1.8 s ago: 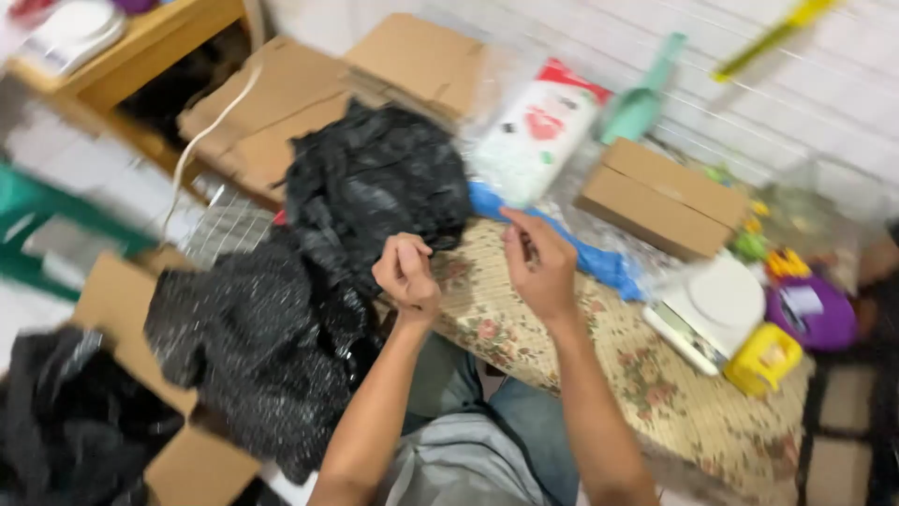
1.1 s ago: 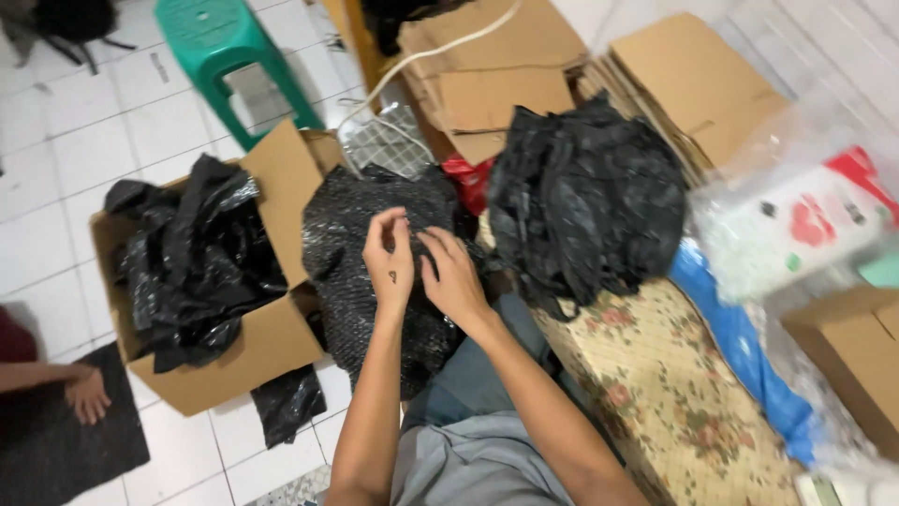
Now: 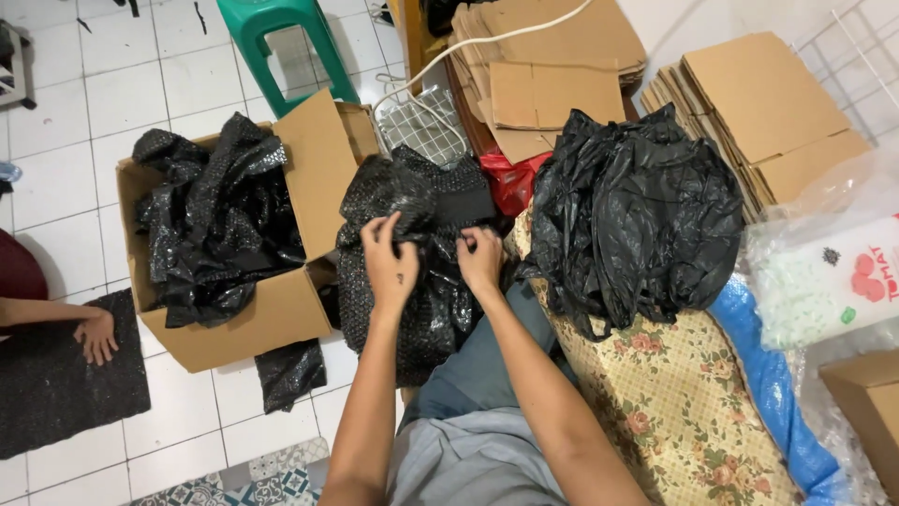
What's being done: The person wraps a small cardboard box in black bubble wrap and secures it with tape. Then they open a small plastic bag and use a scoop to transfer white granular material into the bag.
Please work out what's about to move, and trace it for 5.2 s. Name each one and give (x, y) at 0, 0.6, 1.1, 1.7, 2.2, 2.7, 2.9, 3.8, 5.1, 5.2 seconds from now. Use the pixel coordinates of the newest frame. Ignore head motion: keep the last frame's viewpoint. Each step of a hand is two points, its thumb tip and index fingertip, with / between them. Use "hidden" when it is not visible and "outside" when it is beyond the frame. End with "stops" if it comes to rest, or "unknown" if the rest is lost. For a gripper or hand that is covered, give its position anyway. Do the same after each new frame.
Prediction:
black bubble wrap sheet: (421, 253) (477, 167) (675, 228) outside outside outside outside outside outside outside
small cardboard box: (871, 410) (871, 410) (871, 410) (871, 410) (871, 410) (871, 410) (871, 410) (871, 410) outside outside
left hand: (403, 249)/(400, 214) (416, 226)/(423, 196) (647, 209)/(617, 127) outside outside outside outside outside outside outside
right hand: (457, 241)/(462, 234) (516, 210)/(530, 204) (740, 278)/(897, 273) outside outside outside outside outside outside outside

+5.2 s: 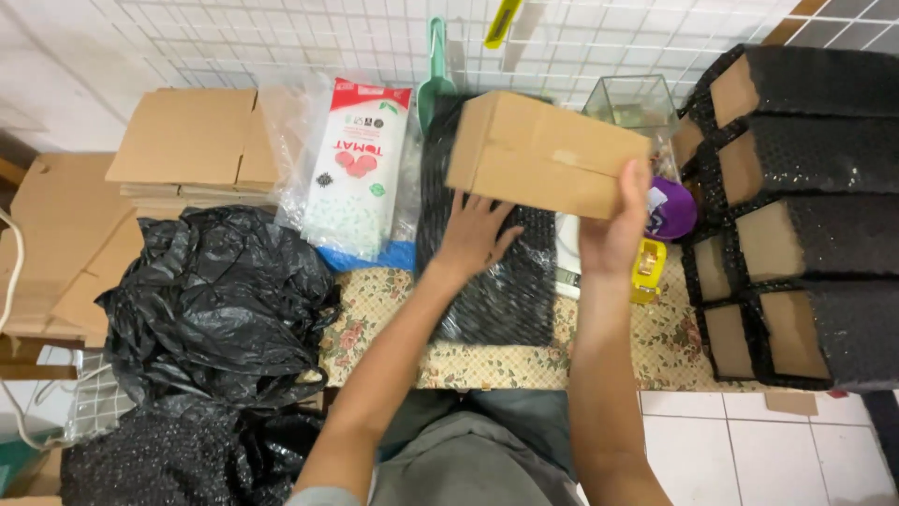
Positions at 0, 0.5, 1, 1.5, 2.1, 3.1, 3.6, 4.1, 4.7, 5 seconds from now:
black bubble wrap sheet: (494, 246) (494, 230) (485, 244) (485, 244) (485, 244) (476, 231) (493, 198) (502, 193) stops
small cardboard box: (548, 155) (529, 148) (508, 182) (494, 195) (488, 187) (501, 185) (501, 172) stops
left hand: (521, 227)/(520, 193) (491, 200)/(480, 170) (395, 163)/(402, 138) (443, 179)/(425, 147) (433, 152)/(445, 134) (428, 182)/(442, 160) (463, 168)/(456, 167) (457, 170)/(450, 163) (478, 167)/(488, 139) (513, 175)/(509, 152)
right hand: (636, 155)/(640, 136) (608, 151)/(606, 139) (576, 160)/(578, 148) (546, 175)/(560, 160) (496, 226)/(514, 166) (485, 232)/(484, 230) (504, 268)/(521, 200) (558, 177)/(562, 182) (549, 173)/(564, 181) (564, 166)/(570, 175)

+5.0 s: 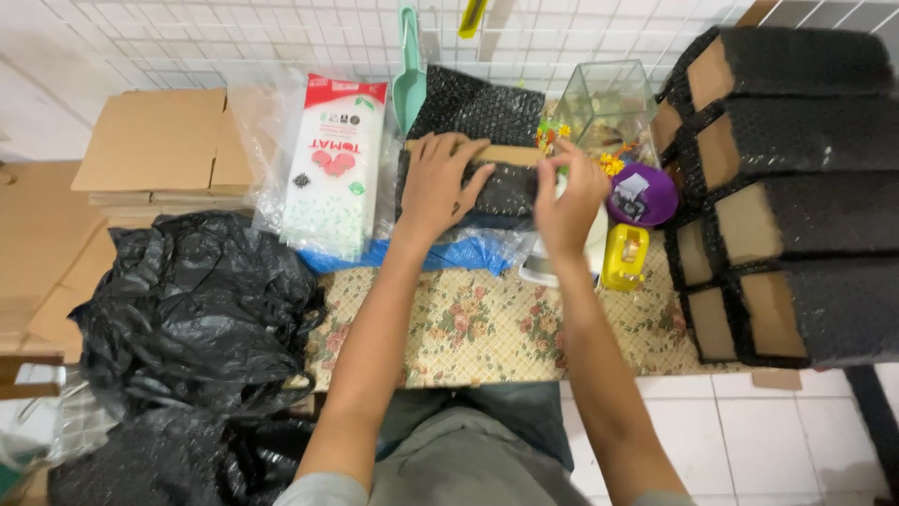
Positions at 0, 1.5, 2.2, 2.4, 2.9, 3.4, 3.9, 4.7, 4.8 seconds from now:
left hand: (492, 166)/(487, 143) (457, 110)/(437, 80) (432, 197)/(446, 183) (437, 196)/(450, 187) (420, 171)/(426, 173) (411, 184)/(421, 146) (451, 185)/(453, 173) (463, 217)/(447, 170) (464, 215)/(437, 172)
right hand: (542, 156)/(548, 164) (472, 206)/(487, 176) (467, 209)/(511, 169) (470, 210)/(508, 171) (465, 213)/(502, 186) (469, 211)/(506, 187) (473, 215)/(515, 193) (480, 218)/(517, 189) (481, 218)/(521, 192)

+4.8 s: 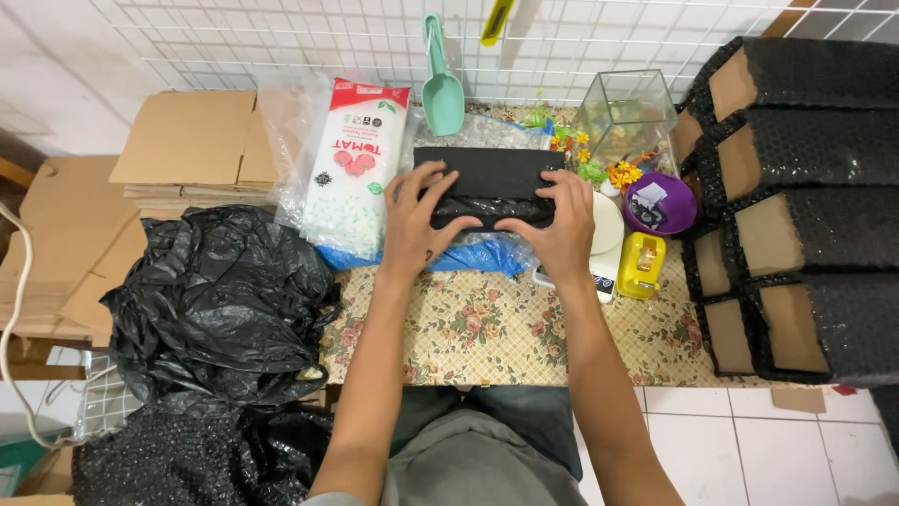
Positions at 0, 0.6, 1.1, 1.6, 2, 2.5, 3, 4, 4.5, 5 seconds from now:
left hand: (480, 217)/(456, 174) (476, 198)/(440, 176) (460, 178)/(430, 160) (437, 207)/(387, 136) (434, 172)/(418, 141) (430, 173)/(411, 143) (463, 193)/(434, 163) (623, 270)/(638, 262) (656, 260)/(658, 254) (671, 269)/(674, 257)
right hand: (497, 221)/(537, 197) (511, 229)/(522, 174) (528, 208)/(542, 169) (528, 209)/(601, 162) (532, 162)/(548, 144) (530, 143)/(531, 138) (515, 177)/(527, 143) (654, 272)/(656, 266) (655, 275)/(654, 282) (662, 280)/(662, 280)

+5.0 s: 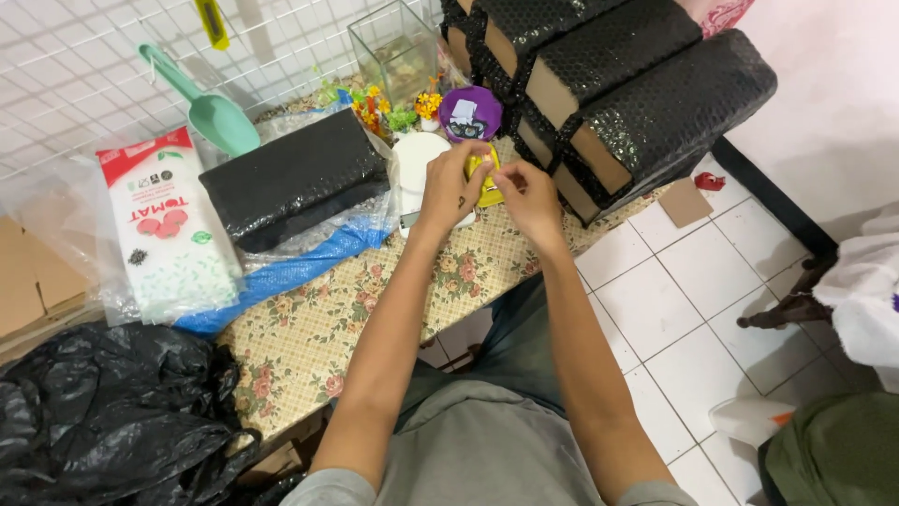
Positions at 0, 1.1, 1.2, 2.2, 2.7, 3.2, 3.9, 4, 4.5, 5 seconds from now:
piece of clear tape: hidden hidden hidden (494, 190) (492, 191) (490, 191) (491, 192) (490, 192) (478, 193) (352, 219)
left hand: (493, 164)/(491, 152) (483, 159)/(492, 142) (484, 158)/(492, 140) (488, 171)/(493, 161) (486, 168)/(493, 163) (483, 167)/(490, 161) (484, 166)/(489, 159) (483, 165)/(488, 158) (461, 182)/(461, 163) (348, 229)/(346, 215)
right hand: (494, 177)/(495, 177) (493, 175)/(496, 174) (491, 175)/(492, 175) (491, 195)/(492, 204) (492, 197)/(492, 205) (491, 201)/(487, 202) (493, 202)/(492, 207) (493, 201)/(494, 206) (490, 199)/(481, 200) (372, 231)/(354, 216)

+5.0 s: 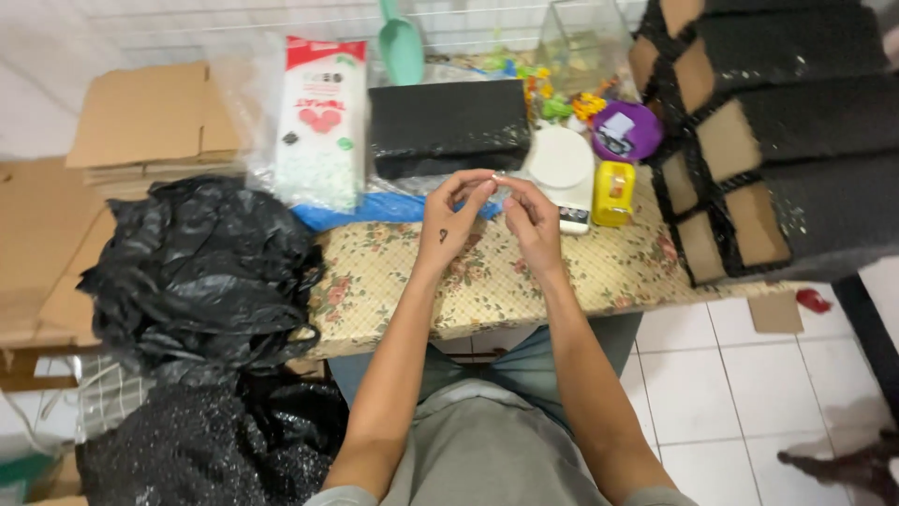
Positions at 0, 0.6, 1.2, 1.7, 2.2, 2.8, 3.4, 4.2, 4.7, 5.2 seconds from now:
black bubble wrap sheet: (449, 126) (449, 126) (449, 126) (447, 120) (442, 113) (430, 98) (444, 96) (445, 112) (455, 127) (462, 126)
piece of clear tape: (496, 179) (438, 172) (438, 165) (396, 157) hidden hidden hidden hidden hidden hidden
left hand: (492, 186)/(495, 173) (435, 173)/(438, 172) (429, 166)/(439, 159) (404, 154)/(401, 158) (422, 155)/(375, 165) (402, 113)/(411, 115) (409, 138)/(416, 125) (427, 125)/(411, 108) (422, 151)/(420, 120) (435, 139)/(435, 63)
right hand: (506, 198)/(496, 178) (456, 196)/(439, 172) (445, 160)/(444, 159) (435, 164)/(443, 81) (442, 144)/(443, 60) (461, 147)/(419, 43) (451, 138)/(404, 63) (458, 131)/(493, 34) (487, 131)/(471, 53) (468, 134)/(455, 51)

